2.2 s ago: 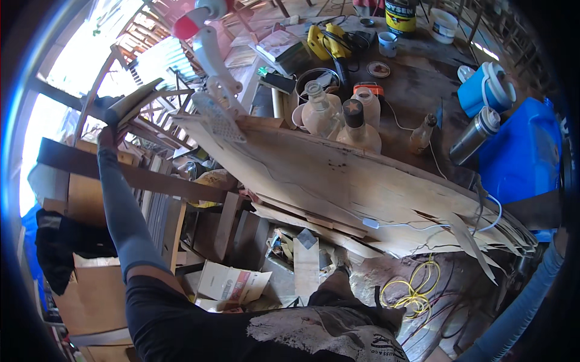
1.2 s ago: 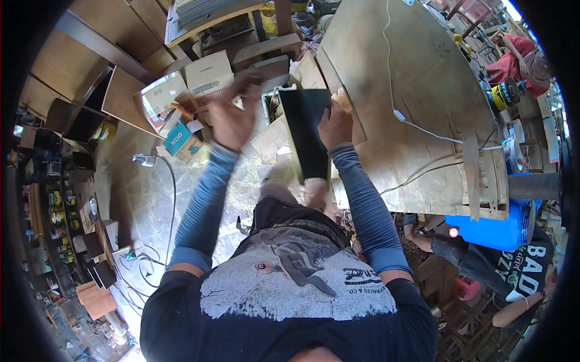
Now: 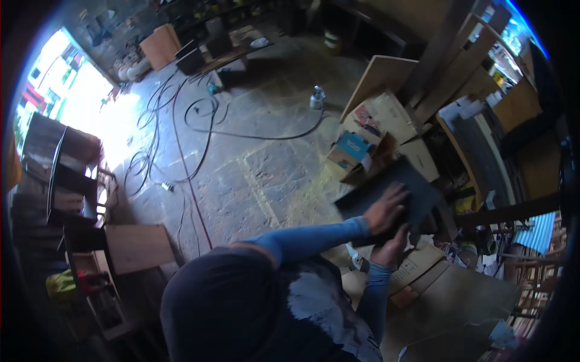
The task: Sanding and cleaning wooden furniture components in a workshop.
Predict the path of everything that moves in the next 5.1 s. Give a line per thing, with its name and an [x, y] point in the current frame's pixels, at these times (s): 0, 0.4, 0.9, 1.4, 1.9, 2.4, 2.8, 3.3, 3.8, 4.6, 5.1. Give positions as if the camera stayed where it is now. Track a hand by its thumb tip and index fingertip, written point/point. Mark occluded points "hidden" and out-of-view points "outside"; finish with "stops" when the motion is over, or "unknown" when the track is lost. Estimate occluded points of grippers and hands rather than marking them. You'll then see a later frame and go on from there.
black sandpaper sheet with yellow backing: [388, 199] [352, 171] [367, 186] [348, 221] [338, 235] [343, 243] [342, 197] [360, 165] [375, 157] [380, 139] [384, 145]
left hand: [400, 210]/[405, 191] [354, 188]/[344, 167] [363, 198]/[370, 189] [292, 170]/[320, 193] [323, 215]/[331, 211] [325, 181]/[347, 194] [344, 196]/[348, 199] [366, 157]/[367, 159] [374, 147]/[376, 150] [375, 130]/[376, 130] [381, 132]/[383, 134]
right hand: [408, 224]/[401, 212] [353, 217]/[360, 201] [373, 234]/[381, 213] [355, 255]/[358, 235] [350, 273]/[350, 256] [361, 251]/[362, 239] [337, 227]/[352, 209] [388, 144]/[391, 149] [405, 144]/[405, 146] [417, 128]/[414, 132] [424, 139]/[420, 146]

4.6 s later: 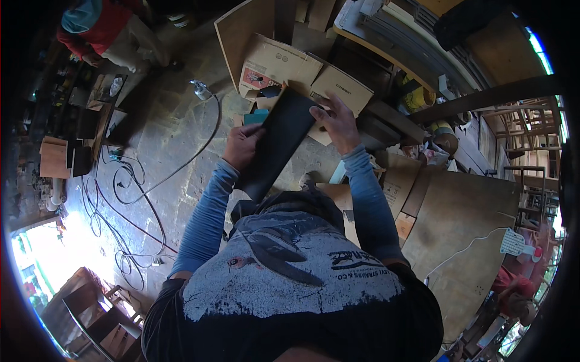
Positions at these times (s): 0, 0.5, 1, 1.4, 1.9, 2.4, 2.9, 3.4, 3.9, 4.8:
black sandpaper sheet with yellow backing: [276, 145] [286, 151] [301, 129] [301, 129] [265, 137] [227, 139] [254, 147] [205, 174] [129, 166] [185, 61]
teal DCA cardboard box: [256, 119] [256, 119] [256, 119] [256, 119] [256, 119] [256, 119] [258, 129] [217, 137] [138, 122] [205, 47]
open cardboard box with bottle and supplies: [269, 94] [269, 94] [269, 94] [269, 94] [269, 94] [269, 94] [271, 96] [270, 103] [204, 94] [245, 35]
left hand: [266, 135]/[267, 129] [274, 135]/[278, 130] [280, 128]/[284, 123] [278, 146]/[281, 144] [252, 153]/[253, 153] [213, 149]/[218, 150] [237, 146]/[230, 149] [194, 171]/[198, 170] [129, 168]/[134, 166] [181, 61]/[184, 63]
right hand: [317, 100]/[316, 104] [334, 112]/[334, 116] [318, 123]/[314, 128] [309, 139]/[308, 141] [277, 168]/[276, 173] [272, 128]/[272, 130] [275, 110]/[274, 115] [296, 116]/[294, 113] [227, 110]/[224, 108] [246, 52]/[246, 50]

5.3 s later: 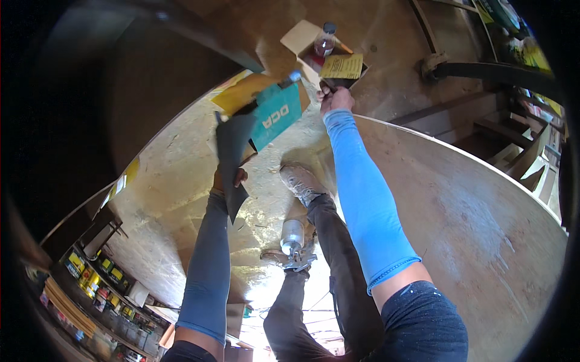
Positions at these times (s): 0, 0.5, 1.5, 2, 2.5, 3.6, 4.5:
black sandpaper sheet with yellow backing: [233, 161] [270, 158] outside [184, 286] [174, 292] [169, 297] outside
teal DCA cardboard box: [267, 110] [265, 98] [166, 352] hidden hidden hidden hidden
left hand: [234, 164]/[247, 168] [263, 156]/[262, 152] outside [191, 316]/[192, 314] [176, 300]/[166, 299] [177, 303]/[179, 300] outside
right hand: [341, 89]/[336, 82] [300, 127]/[308, 125] [185, 336]/[187, 326] [167, 285]/[160, 274] [163, 281]/[160, 275] [162, 298]/[156, 293] outside

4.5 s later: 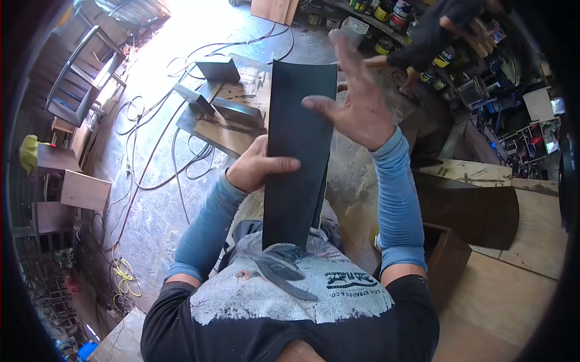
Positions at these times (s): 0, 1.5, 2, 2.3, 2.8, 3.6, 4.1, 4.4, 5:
black sandpaper sheet with yellow backing: [297, 154] [312, 156] [313, 131] [309, 128] [279, 109] [299, 156] [305, 141] [316, 157] [281, 197]
left hand: [299, 161]/[310, 144] [296, 99]/[302, 92] [304, 138]/[307, 130] [286, 119]/[285, 98] [261, 105]/[270, 98] [281, 145]/[286, 155] [289, 152]/[297, 154] [287, 151]/[298, 129] [293, 178]/[293, 175]
right hand: [308, 87]/[332, 37] [332, 116]/[337, 100] [348, 99]/[361, 79] [311, 131]/[304, 123] [279, 135]/[276, 120] [314, 137]/[313, 132] [331, 126]/[343, 115] [326, 141]/[326, 135] [301, 183]/[305, 178]

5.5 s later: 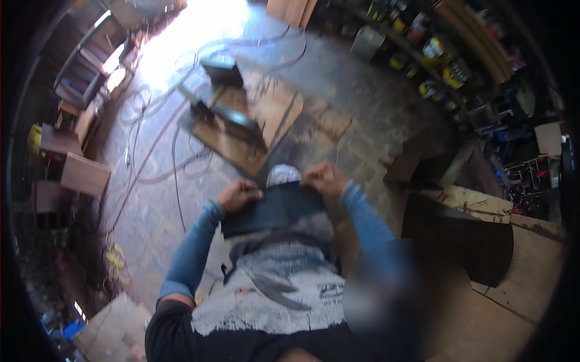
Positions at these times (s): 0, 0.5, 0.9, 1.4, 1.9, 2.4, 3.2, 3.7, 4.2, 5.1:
black sandpaper sheet with yellow backing: [270, 210] [260, 195] [235, 171] [206, 208] [225, 214] [245, 205] [244, 180] [240, 182] [241, 213] [221, 190]
left hand: [262, 195]/[259, 198] [253, 180]/[249, 183] [218, 172]/[223, 156] [173, 190]/[208, 168] [220, 225]/[227, 178] [220, 188]/[235, 189] [237, 198]/[243, 197] [237, 198]/[236, 183] [229, 209]/[234, 200] [211, 183]/[214, 184]
right hand: [305, 179]/[304, 177] [296, 146]/[304, 138] [259, 185]/[246, 169] [206, 237]/[202, 226] [226, 202]/[235, 190] [244, 189]/[252, 191] [246, 184]/[261, 164] [246, 177]/[251, 159] [260, 197]/[256, 188] [318, 166]/[313, 164]

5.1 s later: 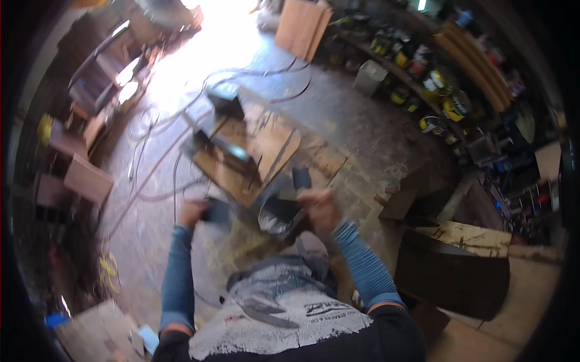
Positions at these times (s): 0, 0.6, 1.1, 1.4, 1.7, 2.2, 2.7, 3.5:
black sandpaper sheet with yellow backing: [215, 212] [257, 183] [236, 169] [240, 193] [236, 194] [219, 185] [228, 134] hidden
folded torn sandpaper piece: [283, 210] [287, 176] stops
left hand: [206, 203]/[209, 204] [240, 191]/[223, 185] [245, 177]/[247, 162] [240, 183]/[246, 187] [232, 192]/[237, 199] [213, 191]/[215, 198] [227, 148]/[226, 128] [228, 142]/[231, 132]
right hand: [305, 202]/[301, 199] [264, 178]/[269, 183] [241, 170]/[246, 167] [246, 188]/[250, 189] [244, 192]/[249, 200] [218, 188]/[225, 187] [225, 143]/[229, 133] [245, 151]/[249, 145]

